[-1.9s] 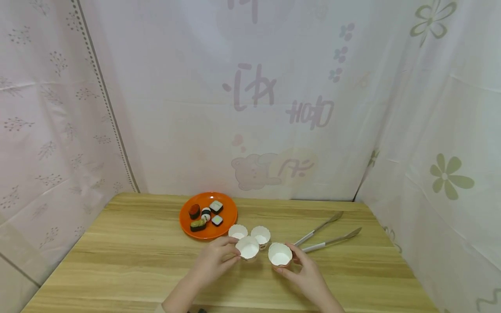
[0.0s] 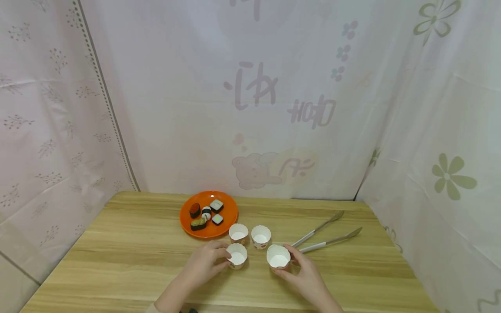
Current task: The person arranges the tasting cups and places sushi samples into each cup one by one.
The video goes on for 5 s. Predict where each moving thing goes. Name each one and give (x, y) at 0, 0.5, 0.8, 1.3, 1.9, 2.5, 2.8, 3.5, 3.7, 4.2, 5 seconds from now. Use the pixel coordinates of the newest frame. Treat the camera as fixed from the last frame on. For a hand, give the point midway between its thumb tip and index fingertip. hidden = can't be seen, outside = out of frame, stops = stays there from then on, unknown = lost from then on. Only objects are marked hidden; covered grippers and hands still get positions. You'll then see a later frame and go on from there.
left hand: (239, 261) (240, 259) (241, 257) (243, 255) (251, 250) (260, 249) (266, 249) (275, 257) (276, 258) (275, 262) (274, 265)

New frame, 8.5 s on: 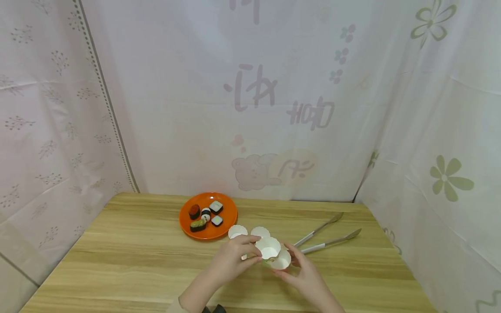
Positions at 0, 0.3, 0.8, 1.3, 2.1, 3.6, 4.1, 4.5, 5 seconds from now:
white paper cup with green pattern: (268, 250) (266, 250) (262, 251) (261, 253) (261, 256) stops
right hand: (287, 256) (291, 256) (294, 256) stops

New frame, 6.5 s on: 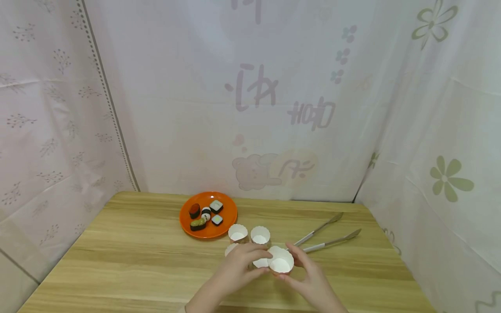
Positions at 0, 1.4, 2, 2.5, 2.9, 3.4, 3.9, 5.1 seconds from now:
white paper cup with red pattern: (281, 262) (270, 265) (261, 268) (253, 272) (244, 275) (238, 280) (235, 283) (233, 283)
left hand: (279, 264) (272, 276) (262, 278) (255, 285) (250, 289) (244, 295) (241, 297) (239, 296)
right hand: (290, 259) (288, 261) (291, 257) (293, 257) (295, 256) (297, 255) (302, 252) (328, 241)

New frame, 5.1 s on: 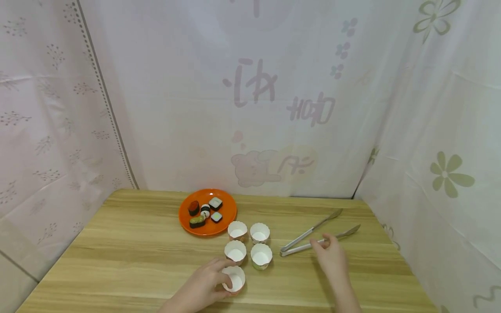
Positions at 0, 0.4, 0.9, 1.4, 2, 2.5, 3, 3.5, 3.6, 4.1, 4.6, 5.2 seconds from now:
left hand: (240, 293) (243, 288) (238, 265) (229, 254) (213, 239) (207, 230) (200, 223) (191, 222) (190, 223) (193, 223) (197, 224) (197, 224)
right hand: (327, 237) (328, 237) (325, 236) (323, 237) (319, 237) (316, 235) (318, 234) (320, 237) (321, 237) (323, 238) (328, 240) (329, 240)

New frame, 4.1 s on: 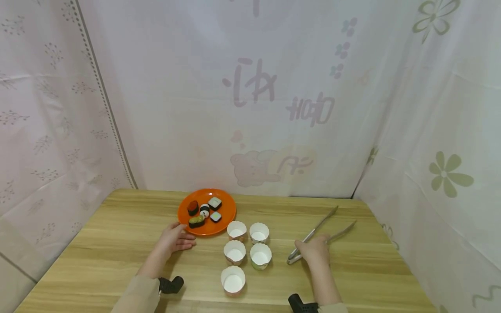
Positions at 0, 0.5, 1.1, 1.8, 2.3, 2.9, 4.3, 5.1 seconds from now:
metal tongs with white grips: (320, 236) (321, 236) (321, 235) (316, 234) (314, 225) (305, 218) (278, 213) (267, 216)
right hand: (322, 238) (328, 239) (328, 240) (329, 241) (325, 233) (317, 231) (294, 225) (285, 225)

